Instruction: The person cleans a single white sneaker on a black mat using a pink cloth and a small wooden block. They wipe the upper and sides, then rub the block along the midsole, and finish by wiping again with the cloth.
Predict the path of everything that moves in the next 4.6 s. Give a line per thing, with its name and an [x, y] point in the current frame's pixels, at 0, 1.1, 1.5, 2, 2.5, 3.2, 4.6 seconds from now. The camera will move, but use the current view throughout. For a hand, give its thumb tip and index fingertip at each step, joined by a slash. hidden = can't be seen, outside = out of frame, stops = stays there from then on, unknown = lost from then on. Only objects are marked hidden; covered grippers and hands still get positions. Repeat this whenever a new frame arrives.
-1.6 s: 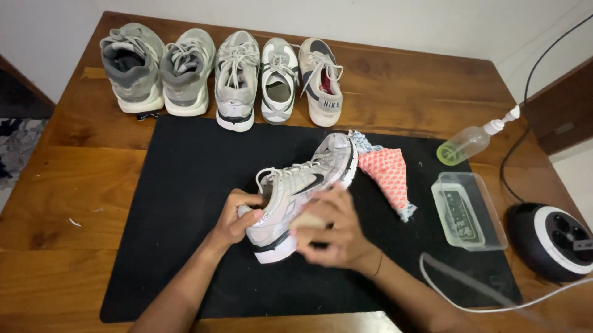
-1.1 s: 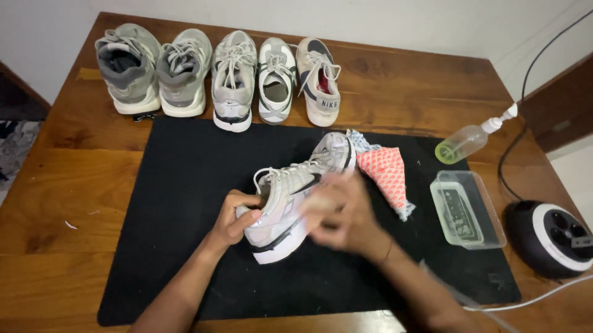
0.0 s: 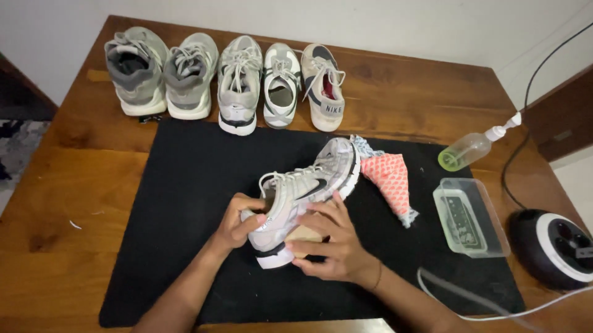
small wooden block brush: [307, 237] [346, 193] [340, 197] [315, 225] [316, 225] [337, 196] [327, 207]
left hand: [267, 213]/[256, 218] [268, 218]/[269, 216] [266, 215]/[262, 214] [266, 215]/[268, 209] [264, 214]/[266, 211] [265, 214]/[270, 208] [256, 215]/[262, 204]
right hand: [298, 245]/[298, 239] [336, 199]/[338, 192] [322, 216]/[324, 208] [300, 243]/[301, 232] [302, 244]/[302, 234] [319, 216]/[323, 209] [311, 227]/[311, 212]

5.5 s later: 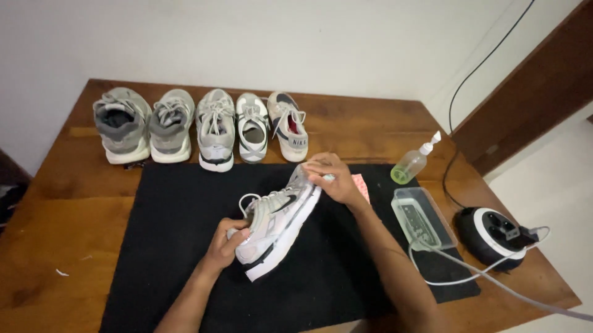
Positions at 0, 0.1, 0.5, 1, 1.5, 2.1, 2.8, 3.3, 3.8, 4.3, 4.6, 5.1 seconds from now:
small wooden block brush: [327, 177] [324, 177] [324, 173] hidden hidden [325, 234] [382, 261] stops
pink patterned cloth: [360, 187] [360, 187] [360, 187] [360, 187] [360, 187] [360, 187] [360, 187] [348, 180] [308, 174] [309, 201] [282, 233] [251, 280]
left hand: [246, 231]/[245, 221] [249, 231]/[248, 222] [253, 232]/[249, 231] [256, 228]/[251, 234] [256, 226]/[253, 220] [251, 226]/[244, 236] [257, 228]/[253, 225] [256, 226]/[248, 235] [254, 226]/[240, 239] [254, 226]/[239, 241] [252, 227]/[231, 238] [252, 226]/[234, 237]
right hand: [308, 179]/[305, 169] [305, 183]/[301, 174] [305, 173]/[301, 164] [309, 165]/[305, 156] [309, 168]/[306, 158] [310, 242]/[319, 232] [361, 205]/[372, 191] [354, 164]/[354, 160] [323, 180]/[313, 167] [314, 221]/[303, 206] [296, 256]/[280, 239] [271, 299]/[245, 296]

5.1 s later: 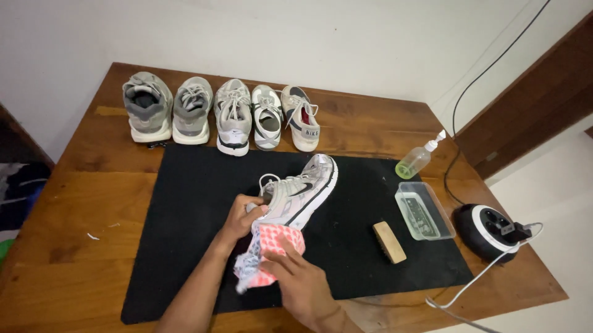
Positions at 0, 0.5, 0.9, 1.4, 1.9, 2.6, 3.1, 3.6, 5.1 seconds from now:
pink patterned cloth: [270, 252] [326, 261] [268, 233] [267, 244] [274, 228] [301, 220] [322, 188] [293, 246] [348, 167]
left hand: [268, 207]/[251, 217] [267, 207]/[249, 217] [266, 205]/[255, 219] [266, 205]/[254, 218] [266, 205]/[254, 218] [267, 204]/[253, 219] [267, 204]/[255, 218] [266, 205]/[250, 217] [268, 207]/[266, 207]
right hand: [286, 271]/[263, 266] [343, 235]/[329, 225] [273, 229]/[280, 216] [274, 244]/[265, 242] [277, 230]/[271, 228] [304, 219]/[297, 220] [323, 188]/[317, 184] [290, 247]/[282, 242] [345, 165]/[341, 158]

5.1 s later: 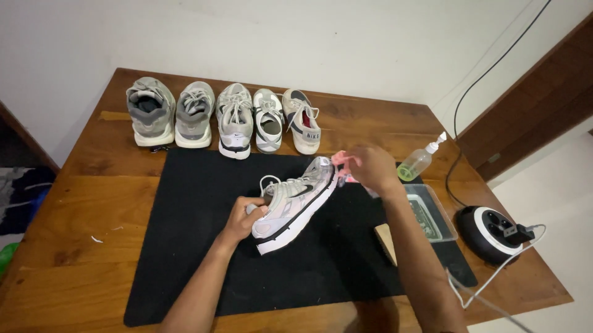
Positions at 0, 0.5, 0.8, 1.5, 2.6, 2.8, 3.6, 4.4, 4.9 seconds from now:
pink patterned cloth: [347, 167] [337, 189] [349, 175] [332, 219] [310, 192] [284, 222] [263, 222] [271, 209] [287, 223]
left hand: [269, 208]/[267, 208] [269, 206]/[259, 217] [269, 209]/[266, 202] [268, 208]/[265, 201] [267, 206]/[267, 203] [265, 205]/[252, 216] [262, 203]/[252, 215] [254, 194]/[257, 217] [256, 192]/[269, 207]
right hand: [345, 165]/[341, 158] [335, 183]/[328, 184] [342, 169]/[330, 168] [325, 212]/[314, 213] [312, 207]/[304, 196] [287, 241]/[276, 231] [269, 236]/[261, 230] [271, 225]/[275, 230] [295, 224]/[295, 229]

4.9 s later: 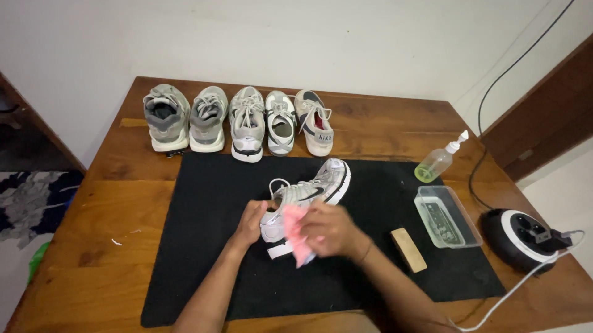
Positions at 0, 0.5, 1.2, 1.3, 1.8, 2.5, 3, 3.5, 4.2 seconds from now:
pink patterned cloth: [298, 233] [302, 215] [300, 217] [295, 223] [262, 284] [317, 213] [289, 225] [322, 172] [314, 240]
right hand: [306, 234]/[307, 239] [308, 233]/[304, 238] [301, 232]/[304, 242] [293, 237]/[299, 250] [272, 302]/[276, 298] [325, 218]/[326, 224] [302, 228]/[290, 229] [329, 183]/[318, 175] [316, 239]/[306, 243]

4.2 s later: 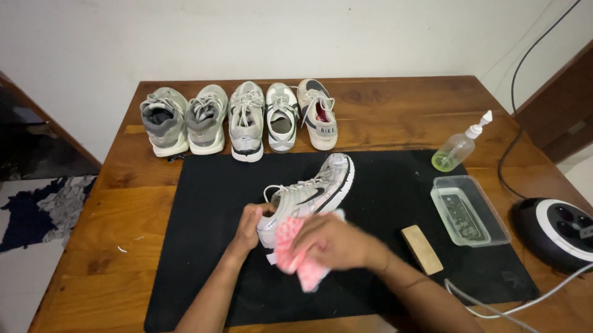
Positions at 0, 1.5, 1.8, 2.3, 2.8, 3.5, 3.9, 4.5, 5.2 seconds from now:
pink patterned cloth: [300, 250] [277, 260] [282, 261] [325, 209] [357, 162] [344, 172] [325, 205] [327, 272] [393, 185]
right hand: [303, 249]/[292, 254] [276, 280]/[282, 276] [287, 265]/[287, 266] [329, 209]/[330, 210] [359, 164]/[361, 164] [344, 179]/[337, 169] [322, 229]/[318, 212] [337, 263]/[316, 267] [401, 223]/[410, 204]

